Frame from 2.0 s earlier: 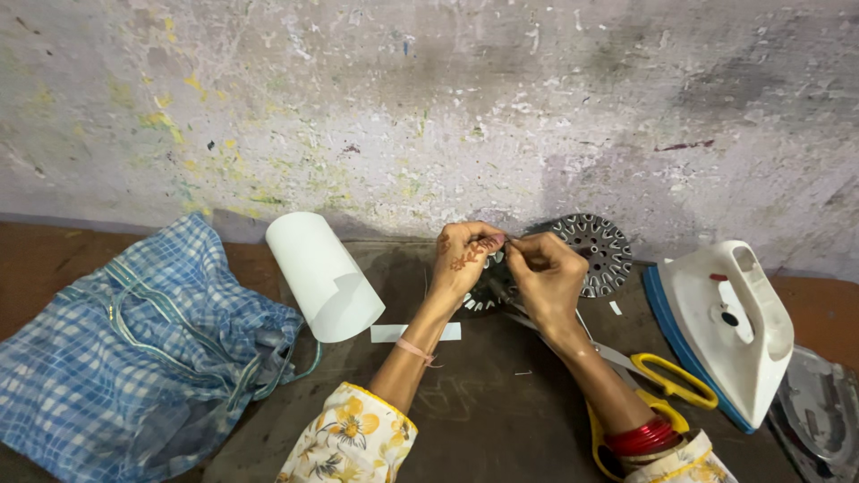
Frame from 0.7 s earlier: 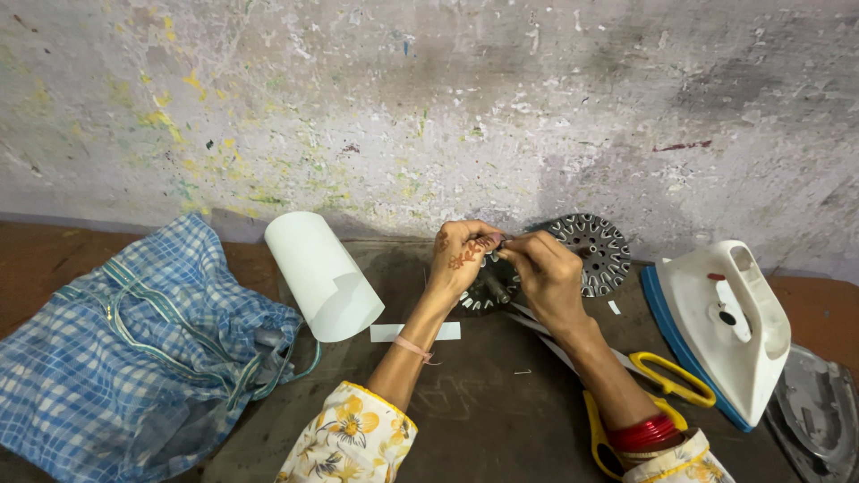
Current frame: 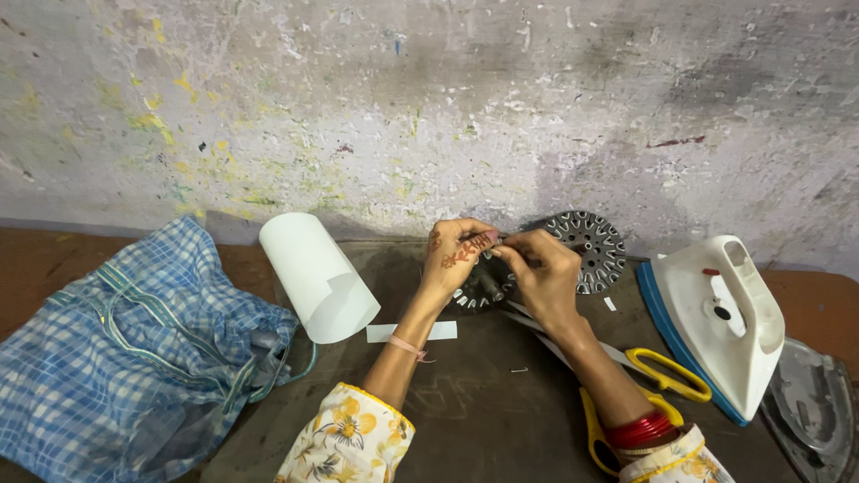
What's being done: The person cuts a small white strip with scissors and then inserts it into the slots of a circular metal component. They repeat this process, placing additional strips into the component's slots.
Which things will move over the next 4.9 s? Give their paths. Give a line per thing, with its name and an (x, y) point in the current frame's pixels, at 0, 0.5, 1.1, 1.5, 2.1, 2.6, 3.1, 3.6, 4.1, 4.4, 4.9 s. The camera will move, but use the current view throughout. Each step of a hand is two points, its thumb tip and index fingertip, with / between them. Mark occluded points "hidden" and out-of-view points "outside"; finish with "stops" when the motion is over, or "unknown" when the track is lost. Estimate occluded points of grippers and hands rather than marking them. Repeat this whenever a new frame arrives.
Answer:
right hand: (499, 248)/(508, 240) (500, 249)/(506, 236) (506, 249)/(512, 246) (511, 250)/(515, 252) (506, 248)/(511, 252) (503, 250)/(514, 256) (507, 248)/(516, 256) (511, 246)/(516, 254) (508, 246)/(514, 258) (507, 247)/(519, 261) (503, 246)/(510, 252)

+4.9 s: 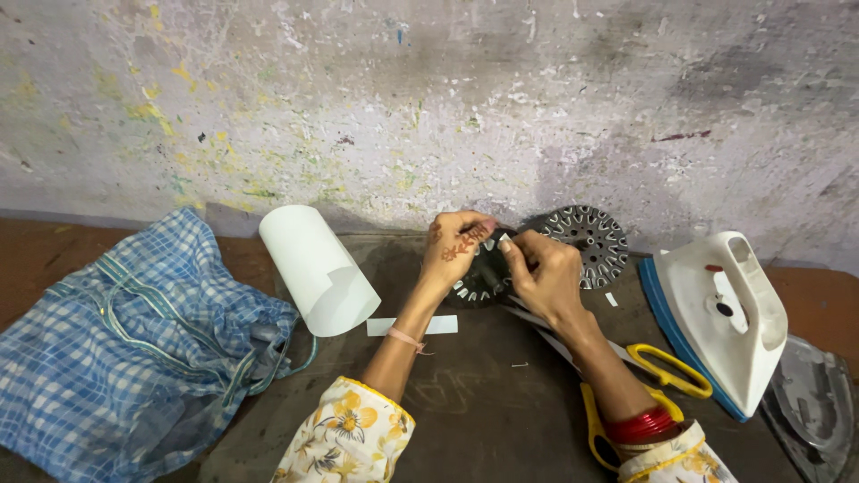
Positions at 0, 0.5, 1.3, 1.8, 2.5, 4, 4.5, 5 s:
left hand: (490, 227)/(491, 223) (470, 203)/(451, 186) (622, 339)/(600, 297) (548, 223)/(541, 200) (501, 230)/(501, 232) (498, 234)/(501, 234) (499, 227)/(509, 226) (490, 233)/(494, 231)
right hand: (506, 242)/(513, 248) (502, 243)/(515, 241) (494, 242)/(504, 246) (509, 233)/(519, 227) (499, 246)/(511, 229) (509, 237)/(505, 229) (522, 226)/(517, 222) (509, 237)/(505, 226)

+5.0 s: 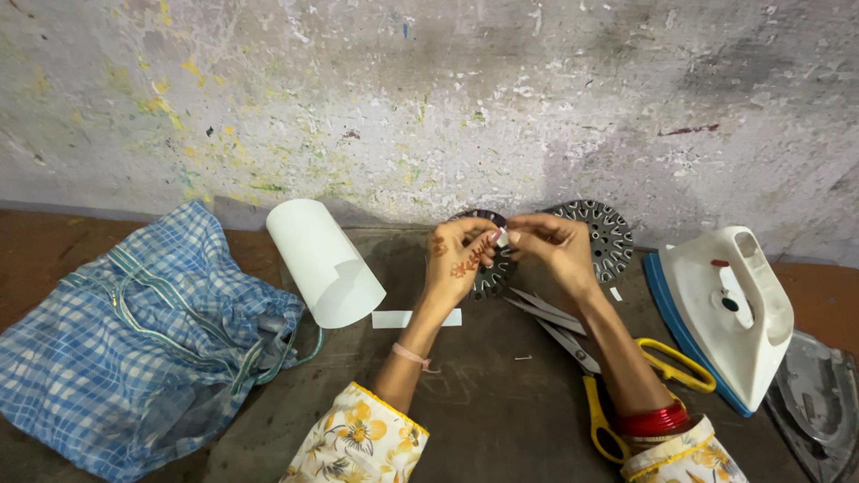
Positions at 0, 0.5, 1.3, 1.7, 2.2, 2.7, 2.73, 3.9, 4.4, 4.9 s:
small white paper piece: (503, 237) (508, 308) (506, 327) (504, 328) (504, 328) (504, 331) (505, 332) hidden hidden hidden
left hand: (495, 232)/(499, 230) (505, 306)/(505, 303) (500, 321)/(501, 316) (498, 322)/(495, 316) (497, 322)/(496, 319) (499, 322)/(498, 321) (499, 322)/(498, 322) (489, 344)/(509, 332) (492, 340)/(501, 337) (488, 342)/(501, 338)
right hand: (514, 236)/(509, 225) (517, 314)/(511, 299) (514, 327)/(512, 314) (518, 328)/(513, 319) (513, 331)/(512, 315) (520, 328)/(513, 318) (520, 328)/(514, 318) (524, 330)/(518, 326) stops

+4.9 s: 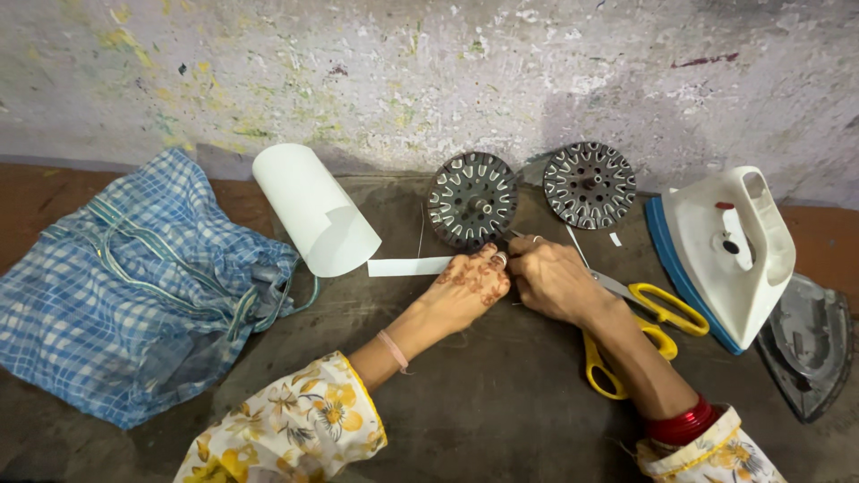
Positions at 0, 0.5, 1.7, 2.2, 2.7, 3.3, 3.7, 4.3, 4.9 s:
small white paper piece: hidden (498, 279) (498, 266) (499, 261) (501, 267) (507, 180) (489, 184) stops
round slotted metal stator: (472, 200) (472, 200) (472, 200) (472, 200) (472, 200) (472, 200) (474, 225) stops
left hand: (481, 295)/(495, 290) (498, 283)/(495, 270) (493, 274)/(495, 256) (495, 268)/(501, 250) (498, 271)/(498, 261) (471, 144)/(462, 151) (463, 149)/(481, 166) (483, 162)/(494, 169) (489, 169)/(495, 170)
right hand: (525, 280)/(516, 275) (519, 282)/(505, 270) (503, 276)/(508, 260) (504, 273)/(505, 257) (504, 274)/(502, 264) (510, 188)/(511, 186) (494, 189)/(496, 185) (498, 186)/(500, 184) (501, 185)/(501, 184)

